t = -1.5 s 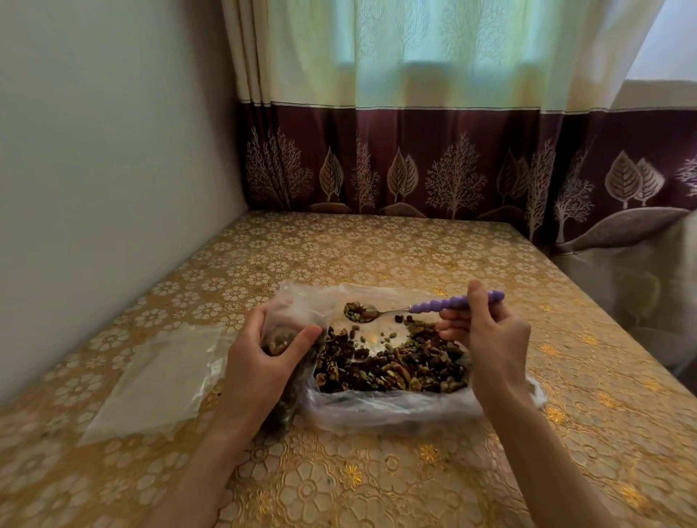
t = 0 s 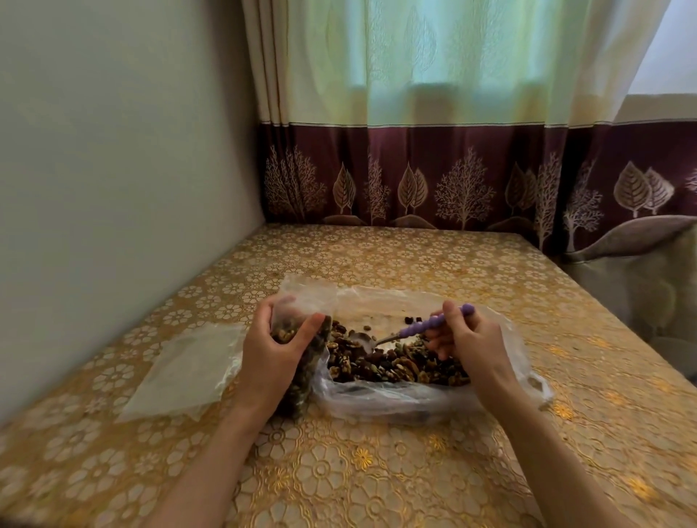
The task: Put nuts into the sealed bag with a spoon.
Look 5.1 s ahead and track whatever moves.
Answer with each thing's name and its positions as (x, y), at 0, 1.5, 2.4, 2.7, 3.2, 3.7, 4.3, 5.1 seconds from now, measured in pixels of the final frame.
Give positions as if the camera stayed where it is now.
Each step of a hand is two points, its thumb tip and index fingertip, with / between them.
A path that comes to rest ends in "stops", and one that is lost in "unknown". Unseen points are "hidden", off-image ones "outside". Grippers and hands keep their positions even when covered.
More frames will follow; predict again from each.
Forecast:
spoon with purple handle: (414, 329) (380, 273) (404, 309) (401, 324) (409, 326) (414, 266) (360, 260) (432, 312)
left hand: (323, 320)/(300, 298) (329, 323)/(304, 296) (317, 311)/(290, 284) (319, 315)/(294, 294) (316, 312)/(296, 297) (323, 321)/(293, 292) (315, 316)/(291, 296) (314, 315)/(289, 297)
right hand: (448, 300)/(429, 321) (427, 243)/(401, 267) (436, 289)/(417, 302) (435, 288)/(416, 318) (451, 293)/(431, 316) (468, 240)/(440, 263) (407, 229)/(385, 251) (470, 275)/(451, 298)

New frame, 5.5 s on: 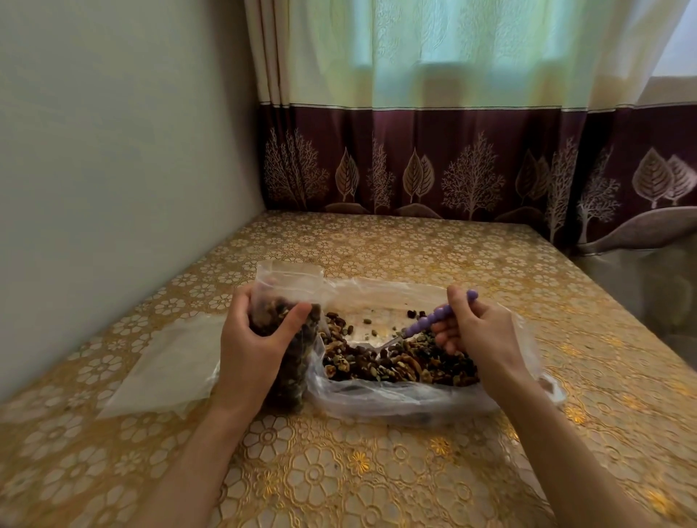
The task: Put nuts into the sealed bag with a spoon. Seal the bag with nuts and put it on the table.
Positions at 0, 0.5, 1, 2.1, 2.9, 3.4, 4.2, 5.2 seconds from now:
spoon with purple handle: (416, 328) (419, 316) (403, 242) (445, 315) (436, 353) stops
clear zip bag full of nuts: (290, 340) (291, 340) (291, 340) (293, 344) (265, 371) (247, 351) (255, 398) (239, 409)
left hand: (309, 308)/(284, 290) (309, 310)/(284, 288) (312, 312)/(283, 286) (301, 329)/(307, 277) (289, 386)/(280, 309) (257, 385)/(250, 289) (253, 391)/(263, 317) (200, 353)/(225, 348)
right hand: (451, 284)/(433, 316) (467, 279)/(446, 306) (461, 200)/(430, 231) (493, 292)/(479, 302) (329, 371)/(334, 342) (256, 388)/(264, 337) (262, 384)/(264, 338) (288, 340)/(275, 335)

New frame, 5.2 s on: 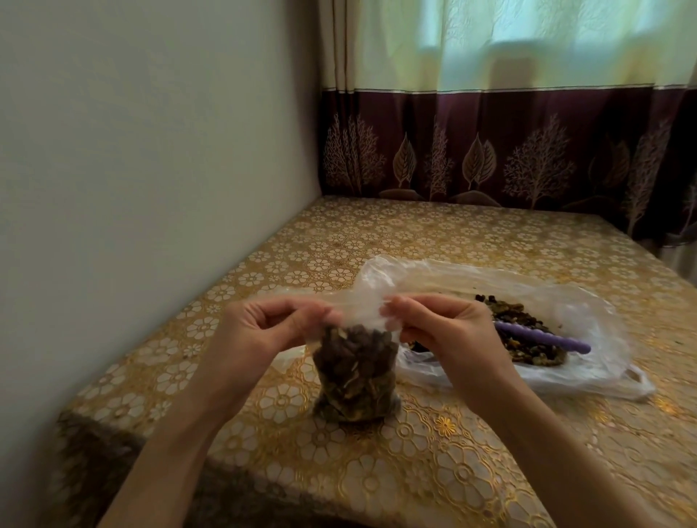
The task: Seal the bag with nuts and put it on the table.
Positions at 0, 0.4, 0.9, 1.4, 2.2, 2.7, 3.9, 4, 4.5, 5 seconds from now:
left hand: (321, 311)/(338, 309) (310, 314)/(317, 304) (311, 309)/(315, 307) (304, 309)/(312, 308) (318, 315)/(323, 310) (331, 315)/(336, 317) (353, 309)/(354, 311) (355, 308)/(356, 311) (335, 317)/(333, 317) (328, 313)/(297, 315)
right hand: (401, 304)/(382, 300) (405, 299)/(383, 303) (395, 301)/(378, 303) (387, 303)/(382, 306) (374, 300)/(372, 305) (368, 307)/(365, 308) (353, 307)/(352, 310) (351, 307)/(349, 309) (388, 315)/(389, 313) (402, 308)/(397, 310)

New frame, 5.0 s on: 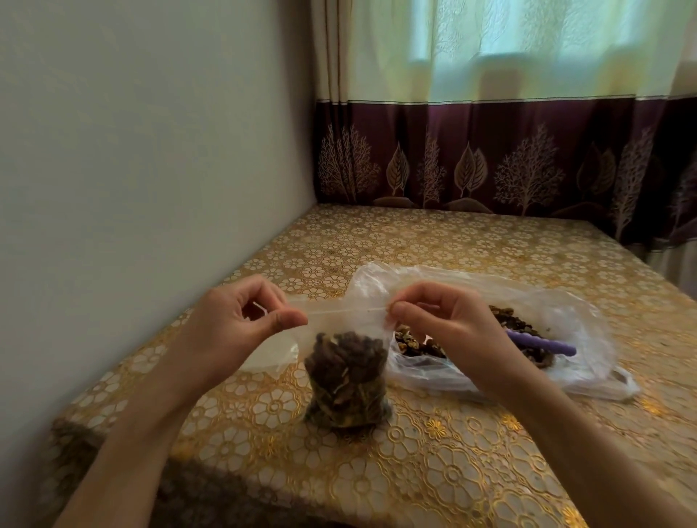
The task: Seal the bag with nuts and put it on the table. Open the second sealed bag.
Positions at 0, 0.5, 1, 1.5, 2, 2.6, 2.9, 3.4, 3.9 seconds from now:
clear zip bag full of nuts: (346, 368) (347, 347) (453, 222) (537, 254) (528, 272) (551, 274) stops
mostly empty clear zip bag: (272, 351) (272, 351) (272, 351) (272, 351) (309, 282) (401, 239) (427, 261) (443, 266) (431, 276)
left hand: (316, 317)/(288, 320) (341, 358)/(338, 323) (373, 252)/(382, 241) (339, 303)/(332, 289) (322, 297)/(319, 273) (355, 276)/(365, 257) (387, 301)/(402, 285) (399, 297)/(388, 308) (392, 302)/(402, 316)
right hand: (390, 313)/(385, 314) (385, 328)/(384, 302) (436, 232)/(459, 194) (525, 256)/(555, 231) (528, 252)/(542, 245) (420, 265)/(399, 279) (413, 286)/(401, 290) (403, 303)/(403, 305) (400, 303)/(400, 309)

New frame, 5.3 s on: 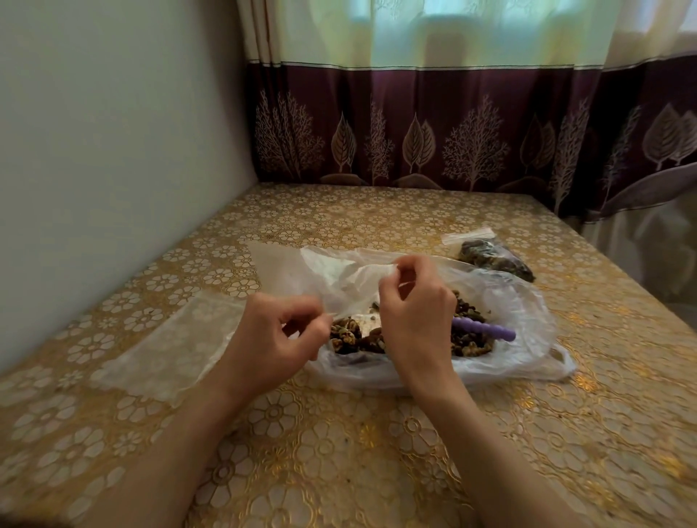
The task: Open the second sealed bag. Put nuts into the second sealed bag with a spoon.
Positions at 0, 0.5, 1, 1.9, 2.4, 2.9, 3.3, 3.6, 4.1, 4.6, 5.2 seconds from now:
spoon with purple handle: (457, 323) (457, 323) (457, 323) (457, 323) (457, 323) (457, 323) (457, 323) (457, 323) (474, 303) (438, 289) (404, 286)
mostly empty clear zip bag: (325, 281) (324, 255) (318, 266) (288, 280) (289, 281) (299, 294) (300, 300) (302, 300) (290, 294) stops
left hand: (331, 312)/(319, 343) (244, 239)/(262, 247) (220, 228)/(258, 242) (210, 236)/(228, 256) (211, 241)/(226, 259) (356, 334)/(322, 239) (347, 325)/(326, 269) (335, 317)/(316, 261) (330, 306)/(293, 257) (323, 294)/(286, 250) (327, 308)/(292, 259)
right hand: (387, 268)/(383, 275) (394, 267)/(389, 270) (384, 273)/(386, 271) (339, 292)/(346, 252) (333, 304)/(342, 250) (329, 313)/(335, 253) (338, 298)/(333, 281) (417, 273)/(426, 266) (442, 301)/(464, 306) (439, 271)/(427, 292) (443, 270)/(427, 287)

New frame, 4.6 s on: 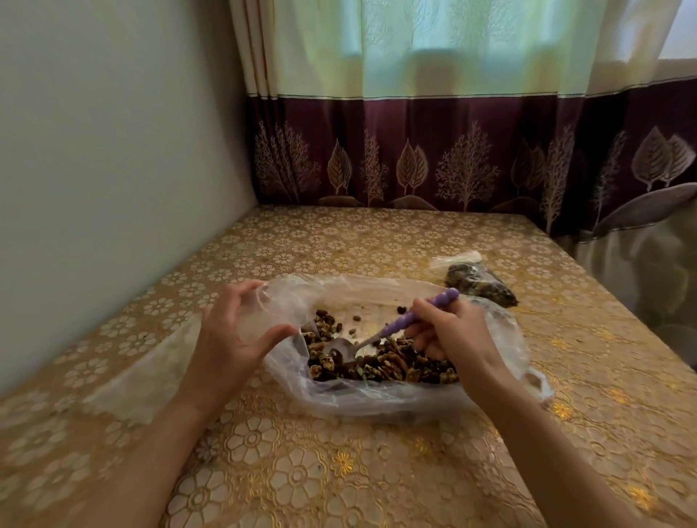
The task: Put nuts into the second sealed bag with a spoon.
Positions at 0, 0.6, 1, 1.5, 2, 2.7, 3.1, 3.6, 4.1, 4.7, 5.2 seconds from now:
spoon with purple handle: (396, 326) (347, 324) (347, 292) (239, 268) (365, 307) (333, 340) (353, 331) (349, 317) (285, 330) (396, 322) (367, 349)
mostly empty clear zip bag: (266, 321) (266, 324) (273, 325) (262, 316) (245, 312) (254, 316) (264, 321) (277, 331) (259, 323) (263, 319) (263, 319)
left hand: (297, 326)/(268, 280) (303, 337)/(275, 288) (308, 345)/(283, 291) (296, 329)/(270, 281) (282, 315)/(249, 273) (289, 324)/(257, 277) (299, 338)/(272, 285) (313, 351)/(288, 291) (299, 329)/(268, 276) stops
right hand: (415, 299)/(406, 319) (419, 298)/(404, 315) (446, 273)/(426, 294) (354, 262)/(351, 271) (419, 276)/(406, 300) (397, 296)/(376, 330) (425, 293)/(399, 322) (433, 270)/(404, 298) (367, 290)/(355, 292) (457, 271)/(439, 293) (418, 291)/(406, 320)

